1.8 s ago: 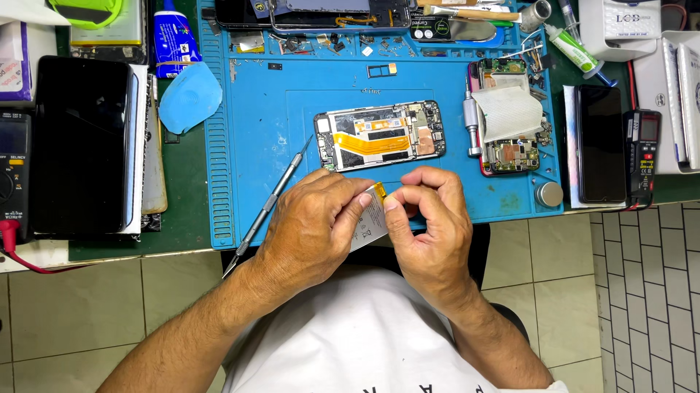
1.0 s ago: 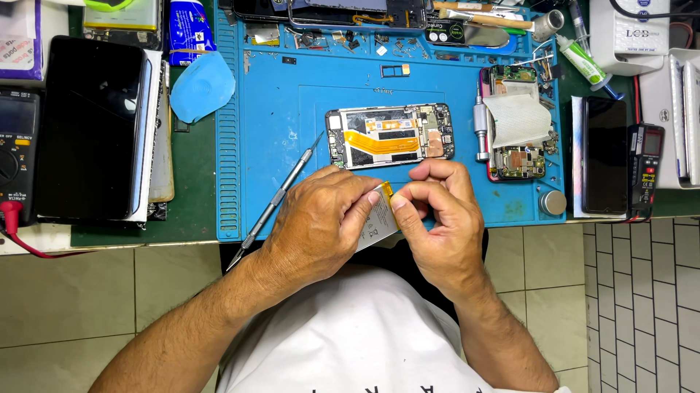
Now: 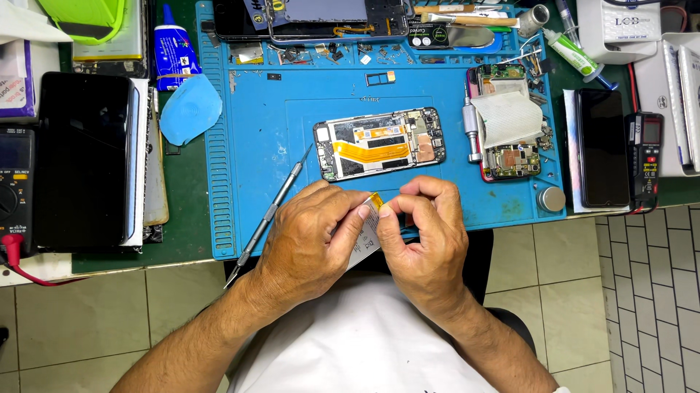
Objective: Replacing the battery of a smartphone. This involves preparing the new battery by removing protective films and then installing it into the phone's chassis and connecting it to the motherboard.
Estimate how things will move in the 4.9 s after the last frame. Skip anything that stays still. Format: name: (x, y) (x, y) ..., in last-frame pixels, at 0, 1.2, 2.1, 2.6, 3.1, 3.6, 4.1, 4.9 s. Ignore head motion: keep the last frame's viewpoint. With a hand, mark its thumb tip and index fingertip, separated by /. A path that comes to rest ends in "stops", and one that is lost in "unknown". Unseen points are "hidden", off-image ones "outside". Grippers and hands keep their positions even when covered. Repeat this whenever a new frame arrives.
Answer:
silver phone battery with yellow tape: (366, 230) (368, 231) (385, 219) (389, 218) (388, 222) (390, 221) (390, 220) (397, 207)
left hand: (366, 203)/(375, 202) (366, 205)/(376, 202) (364, 204)/(370, 190) (363, 199)/(360, 168) (365, 193)/(372, 188) (371, 192)/(362, 197) (365, 195)/(351, 208) (357, 224)/(359, 238)
right hand: (389, 206)/(391, 214) (387, 199)/(391, 197) (393, 207)/(392, 189) (398, 203)/(394, 194) (397, 208)/(394, 197) (399, 207)/(392, 198) (392, 196)/(384, 189) (396, 202)/(391, 191)

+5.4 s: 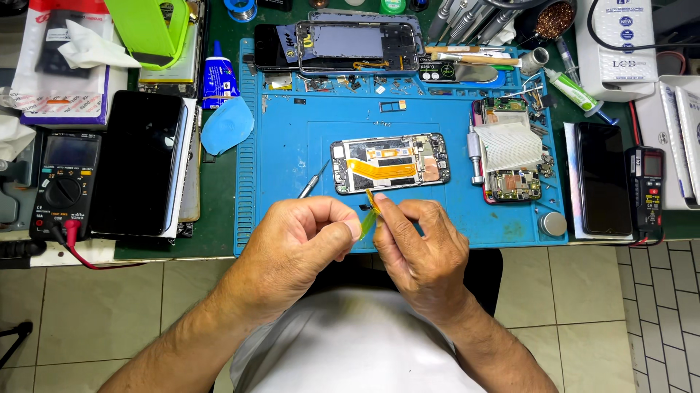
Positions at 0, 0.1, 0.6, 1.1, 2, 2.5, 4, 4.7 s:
silver phone battery with yellow tape: (380, 213) (379, 212) (384, 223) (383, 223) (384, 223) (386, 223) (394, 218) (401, 221)
left hand: (356, 227)/(359, 238) (359, 225)/(360, 236) (353, 213)/(348, 225) (351, 204)/(344, 218) (357, 203)/(352, 214) (358, 202)/(353, 214) (370, 203)/(375, 193) (387, 190)/(393, 194)
right hand: (387, 214)/(379, 199) (387, 214)/(379, 200) (386, 201)/(378, 196) (380, 201)/(374, 195) (383, 202)/(378, 194) (386, 203)/(380, 195) (401, 195)/(400, 185) (406, 192)/(406, 189)

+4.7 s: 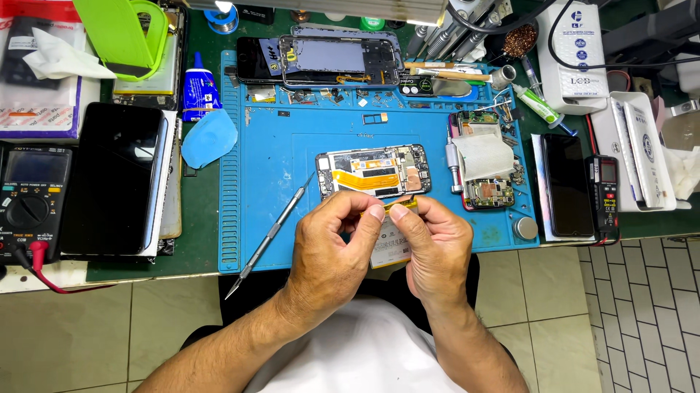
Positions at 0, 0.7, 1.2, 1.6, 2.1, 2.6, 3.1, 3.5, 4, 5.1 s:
silver phone battery with yellow tape: (390, 234) (389, 236) (381, 232) (385, 237) (389, 244) (392, 249) (396, 255) (397, 256) (394, 252) (389, 246)
left hand: (378, 205)/(383, 208) (374, 209)/(377, 214) (382, 201)/(382, 205) (384, 198)/(381, 207) (382, 201)/(374, 211) (383, 214)/(377, 222) (383, 220)/(373, 229) (384, 218)/(370, 229) (376, 216)/(370, 227) (261, 228)/(258, 194)
right hand: (394, 205)/(394, 203) (394, 205)/(384, 202) (388, 216)/(377, 197) (392, 219)/(377, 203) (393, 219)/(376, 208) (392, 228)/(377, 221) (392, 233)/(376, 229) (393, 231)/(376, 225) (389, 229)/(373, 219) (384, 230)/(373, 212)

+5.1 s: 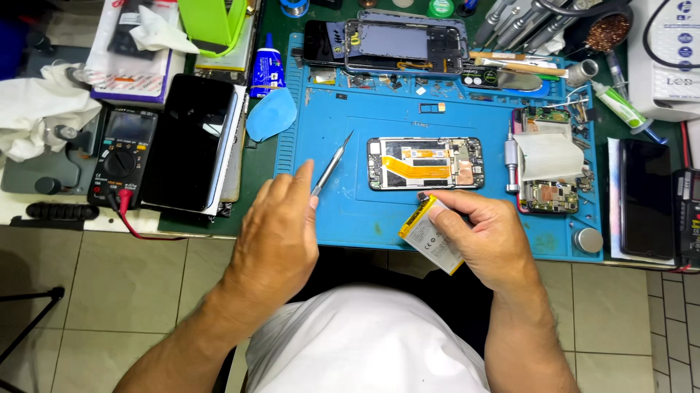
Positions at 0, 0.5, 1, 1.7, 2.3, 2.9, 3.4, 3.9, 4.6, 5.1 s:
metal pry tool: (322, 183) (355, 166) (351, 161) (353, 161) (351, 160) (354, 160) (352, 161) (352, 161) (349, 162) (344, 160)
left hand: (311, 199)/(312, 168) (366, 176)/(369, 174) (361, 166)/(361, 169) (361, 162)/(363, 168) (361, 158)/(363, 170) (359, 159)/(367, 168) (359, 156)/(364, 170) (360, 156)/(365, 169) (357, 159)/(363, 171) (354, 157)/(360, 169)

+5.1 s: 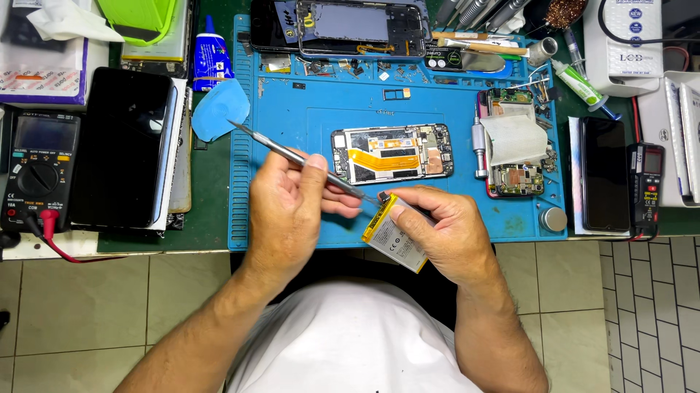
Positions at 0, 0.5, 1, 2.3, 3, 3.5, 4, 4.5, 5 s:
silver phone battery with yellow tape: (398, 234) (399, 236) (403, 237) (403, 237) (407, 240) (412, 240) stops
metal pry tool: (304, 162) (263, 87) (321, 131) stops
left hand: (315, 156)/(324, 168) (308, 142)/(273, 129) (375, 206)/(370, 212) (379, 208)/(377, 219) (381, 197)/(383, 219) (394, 204)/(394, 216) (399, 199)/(401, 215) (400, 209)/(399, 215) (382, 208)/(391, 214)
right hand: (390, 211)/(382, 196) (394, 215)/(382, 200) (391, 219)/(383, 205) (392, 204)/(384, 196) (404, 200)/(396, 207) (407, 200)/(402, 209) (416, 201)/(409, 208) (431, 191)/(417, 187) (428, 195)/(422, 197)

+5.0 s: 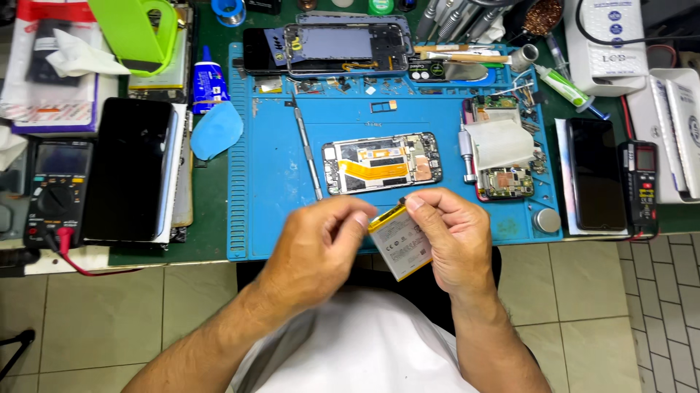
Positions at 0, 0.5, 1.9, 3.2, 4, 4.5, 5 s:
silver phone battery with yellow tape: (401, 240) (393, 235) (386, 234) (337, 195) (349, 182) (326, 174) (320, 138)
metal pry tool: (307, 147) (302, 152) (245, 136) stops
open phone chassis with orange flex cable: (382, 163) (382, 163) (382, 163) (371, 194) (376, 190) (368, 194) (365, 196)
left hand: (365, 214)/(375, 219) (302, 151)/(297, 165) (395, 267)/(360, 209) (328, 226)/(325, 171) (343, 214)/(342, 157) (328, 204)/(306, 148) (334, 171)/(324, 127)
right hand: (413, 201)/(407, 202) (403, 204)/(403, 200) (422, 235)/(427, 230) (410, 216)/(405, 155) (429, 205)/(423, 196) (409, 216)/(406, 187) (411, 224)/(404, 145)

